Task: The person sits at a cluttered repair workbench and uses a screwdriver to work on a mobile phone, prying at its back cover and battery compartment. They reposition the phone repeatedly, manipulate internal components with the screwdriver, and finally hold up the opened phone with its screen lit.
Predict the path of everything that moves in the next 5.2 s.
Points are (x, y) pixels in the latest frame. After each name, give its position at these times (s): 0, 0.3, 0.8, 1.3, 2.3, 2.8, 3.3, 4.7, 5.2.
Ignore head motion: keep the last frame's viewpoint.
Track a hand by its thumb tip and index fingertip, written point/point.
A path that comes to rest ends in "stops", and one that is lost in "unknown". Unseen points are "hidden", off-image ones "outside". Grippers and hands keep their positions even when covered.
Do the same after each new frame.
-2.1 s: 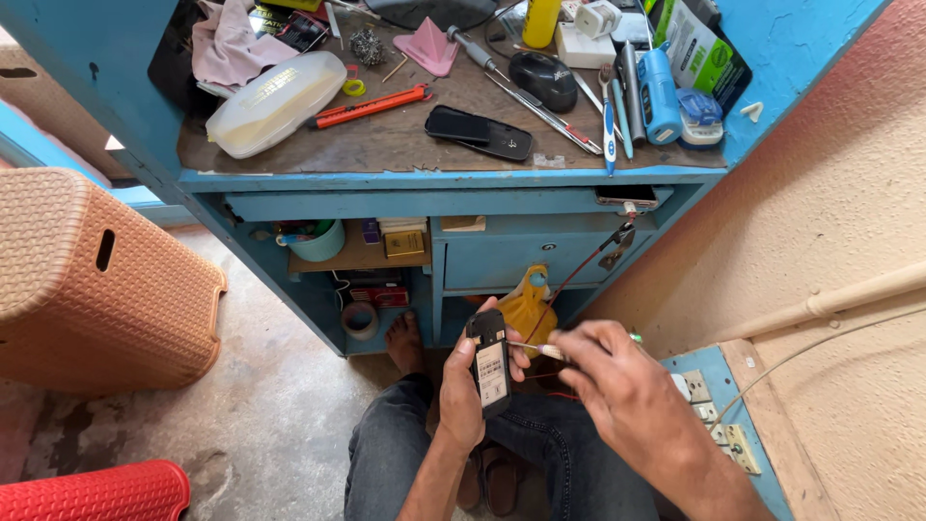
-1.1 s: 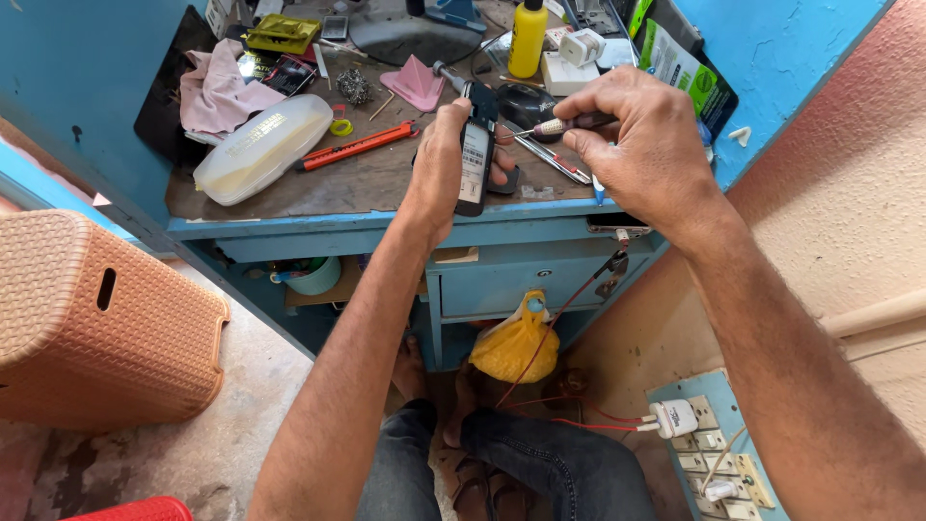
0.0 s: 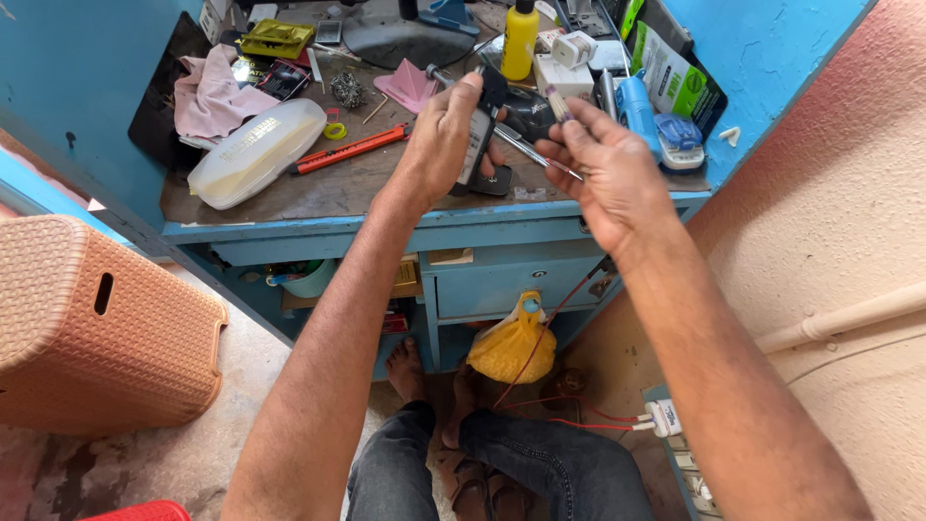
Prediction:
black keypad mobile phone: (479, 130) (485, 127) (482, 127) (465, 121) (470, 360) stops
small screwdriver with white and purple handle: (560, 109) (532, 97) (528, 91) (512, 100) (556, 369) (543, 382) (546, 383) (542, 375) (544, 376)
left hand: (470, 74)/(501, 114) (466, 71)/(508, 102) (466, 71)/(505, 105) (440, 66)/(481, 92) (433, 332)/(474, 300) (440, 338)/(479, 302) (443, 341)/(476, 304) (441, 344)/(498, 358) (439, 341)/(496, 357)
right hand: (569, 125)/(562, 108) (501, 114)/(505, 134) (497, 112)/(493, 123) (497, 127)/(497, 147) (569, 382)/(573, 360) (551, 391)/(558, 375) (548, 397)/(555, 371) (557, 398)/(545, 363) (553, 392)/(548, 364)

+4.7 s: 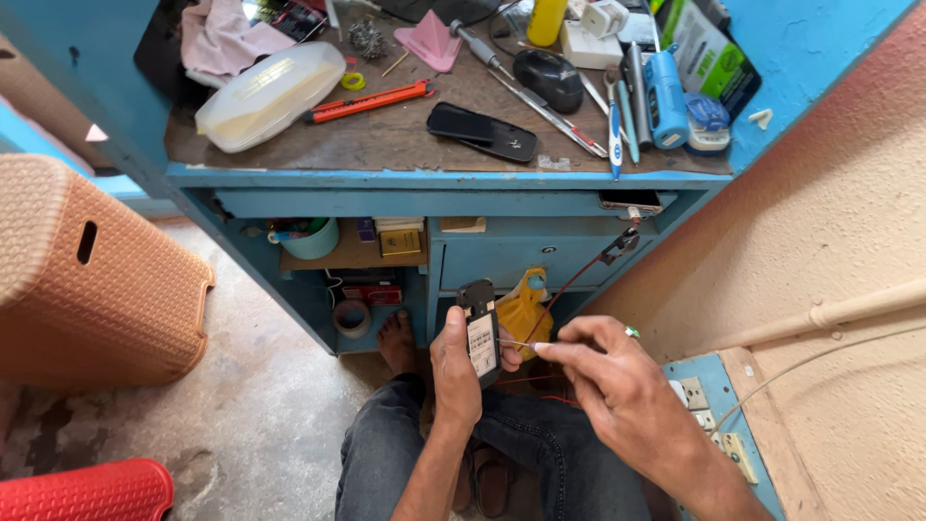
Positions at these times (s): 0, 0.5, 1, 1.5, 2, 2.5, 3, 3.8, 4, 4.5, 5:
black keypad mobile phone: (480, 334) (480, 333) (487, 334) (491, 324) (482, 318) (491, 321) (492, 321) (489, 319) (498, 321) (499, 302) (507, 103)
small screwdriver with white and purple handle: (550, 349) (551, 350) (562, 351) (568, 344) (552, 337) (560, 340) (564, 338) (558, 328) (570, 329) (575, 309) (588, 102)
left hand: (446, 314)/(501, 331) (444, 311)/(499, 331) (454, 311)/(507, 333) (459, 298)/(507, 323) (453, 290)/(502, 319) (460, 292)/(509, 321) (460, 290)/(511, 320) (456, 293)/(509, 319) (465, 297)/(517, 320) (462, 269)/(521, 297) (486, 39)/(529, 93)
right hand: (564, 372)/(555, 337) (559, 366)/(555, 338) (567, 362)/(569, 340) (573, 364)/(577, 330) (561, 351)/(563, 325) (564, 355)/(571, 332) (568, 349)/(571, 325) (569, 344)/(567, 315) (574, 341)/(579, 313) (582, 324)/(584, 301) (593, 113)/(597, 86)

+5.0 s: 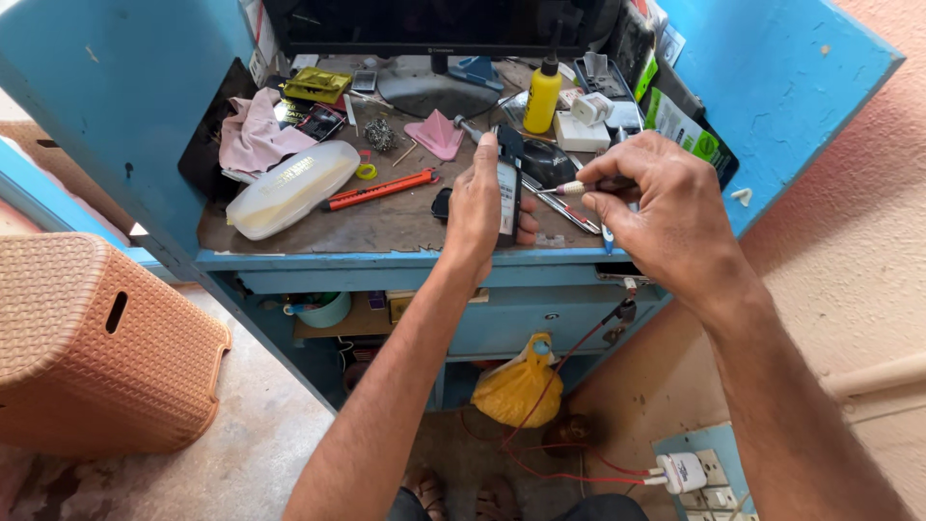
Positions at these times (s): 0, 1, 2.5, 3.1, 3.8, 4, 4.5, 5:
black keypad mobile phone: (506, 185) (502, 135) (472, 153) (472, 153) (480, 155) (480, 155) (520, 167) (513, 159)
small screwdriver with white and purple handle: (579, 187) (540, 143) (550, 180) (548, 178) (558, 188) (561, 192) (561, 219) (582, 213)
left hand: (484, 133)/(527, 175) (481, 110)/(516, 139) (435, 121)/(497, 146) (439, 119)/(500, 148) (452, 127)/(507, 154) (452, 129)/(504, 155) (542, 166)/(523, 143) (531, 149)/(518, 145)
right hand: (584, 197)/(586, 173) (507, 152)/(505, 152) (552, 182)/(562, 165) (551, 184)/(558, 167) (555, 203)/(558, 175) (562, 208)/(564, 180) (564, 230)/(564, 205) (580, 218)/(585, 200)

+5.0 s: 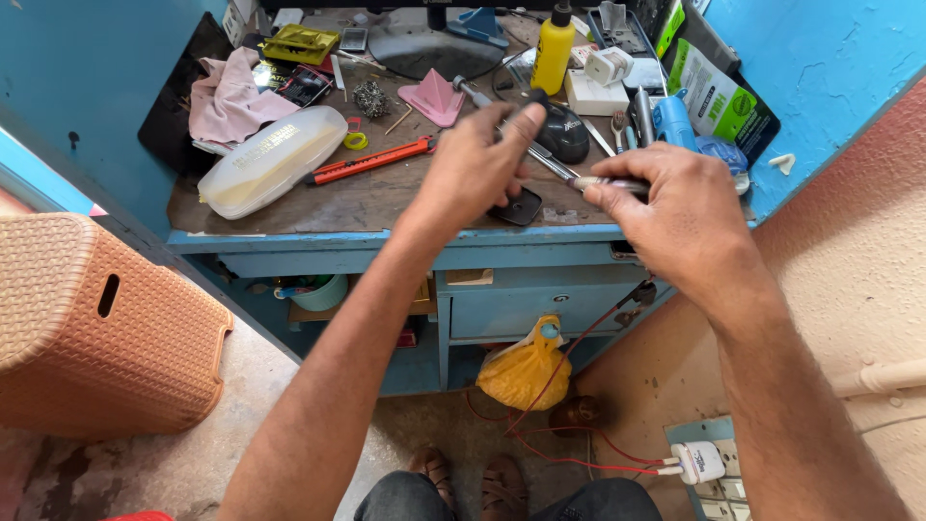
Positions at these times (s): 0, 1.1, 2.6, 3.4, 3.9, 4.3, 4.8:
black keypad mobile phone: (518, 123) (402, 145) (450, 142) (454, 146) (450, 155) stops
small screwdriver with white and purple handle: (595, 184) (554, 139) (498, 166) (511, 167) stops
black phone back cover with battery: (514, 205) (494, 166) (504, 168) stops
left hand: (538, 111)/(524, 108) (425, 158)/(428, 148) (390, 97)/(477, 124) (419, 107)/(472, 127) (421, 118)/(474, 148) stops
right hand: (593, 189)/(599, 169) (517, 195)/(539, 154) (506, 173)/(508, 146) (517, 167)/(522, 149) (518, 179)/(519, 165) (522, 179)/(518, 147) (523, 172)/(517, 149)

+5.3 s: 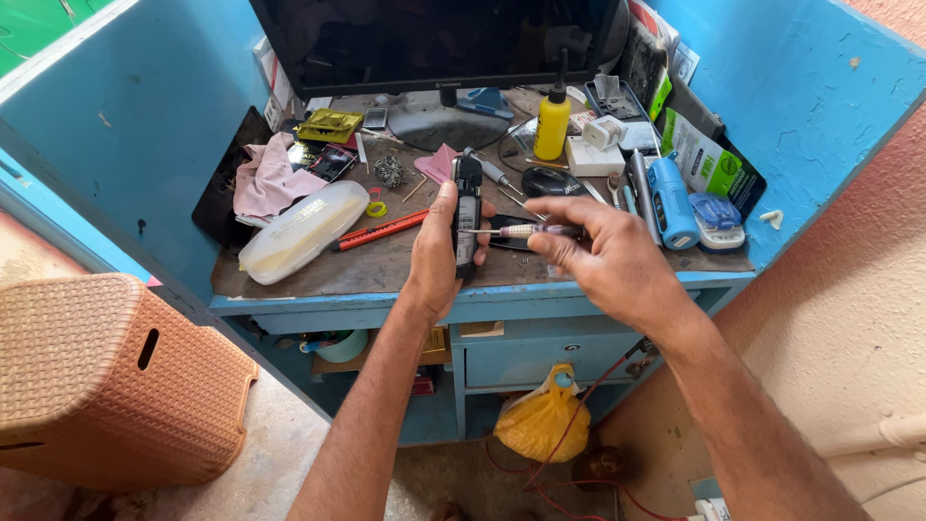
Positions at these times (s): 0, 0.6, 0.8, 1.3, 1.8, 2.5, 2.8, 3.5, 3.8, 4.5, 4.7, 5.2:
black keypad mobile phone: (466, 217) (466, 220) (466, 222) (489, 229) (467, 235) (453, 236) (455, 238) (481, 219) (481, 218) (506, 189) (525, 203) (505, 203)
small screwdriver with white and purple handle: (521, 232) (522, 232) (522, 231) (545, 248) (523, 243) (512, 242) (515, 244) (546, 229) (544, 229) (596, 214) (613, 235) (606, 223)
left hand: (441, 186)/(487, 210) (444, 189)/(487, 213) (445, 192)/(487, 215) (470, 202)/(507, 228) (445, 207)/(486, 230) (431, 210)/(473, 232) (432, 209)/(476, 232) (459, 188)/(502, 215) (457, 189)/(500, 217) (518, 186)/(479, 160) (534, 196)/(504, 163) (501, 178)/(501, 165)
right hand: (533, 231)/(525, 209) (536, 239)/(528, 213) (533, 239)/(525, 216) (556, 253)/(549, 242) (536, 246)/(529, 234) (519, 245)/(517, 231) (522, 247)/(522, 231) (557, 233)/(552, 208) (557, 241)/(551, 210) (613, 221)/(607, 210) (628, 240)/(623, 230) (617, 234)/(617, 223)

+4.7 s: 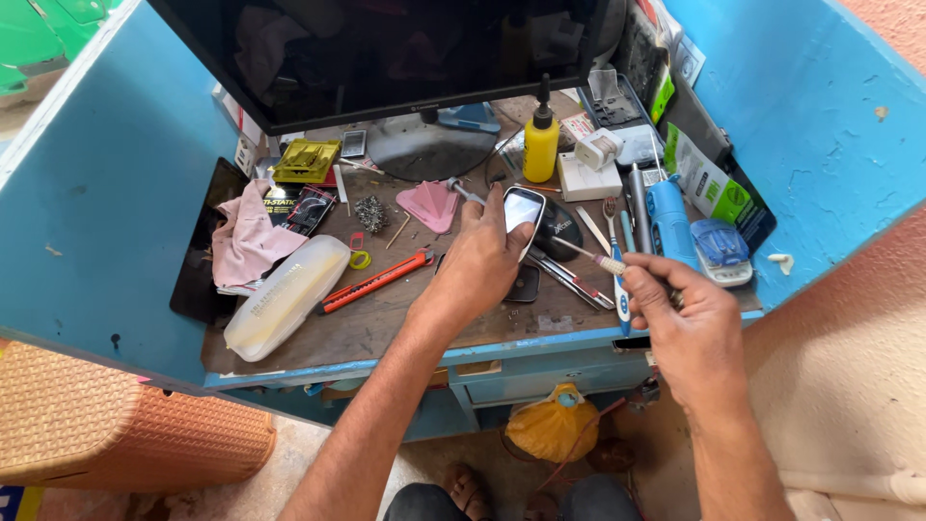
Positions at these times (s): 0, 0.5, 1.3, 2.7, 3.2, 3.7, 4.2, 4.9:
black keypad mobile phone: (518, 229) (499, 226) (455, 240) (451, 232) (469, 211) (476, 212) (476, 211) (449, 220)
small screwdriver with white and purple handle: (612, 265) (603, 258) (506, 271) (504, 306) (524, 279) (535, 281) stops
left hand: (526, 225)/(495, 184) (492, 203)/(492, 183) (430, 218)/(475, 196) (438, 212)/(473, 219) (463, 194)/(489, 198) (467, 194)/(498, 205) (469, 193)/(497, 202) (444, 220)/(470, 171)
right hand: (627, 273)/(622, 257) (614, 273)/(615, 256) (518, 284)/(522, 260) (514, 320)/(519, 282) (541, 298)/(535, 261) (548, 295)/(542, 263) (554, 290)/(545, 275) (547, 285)/(541, 271)

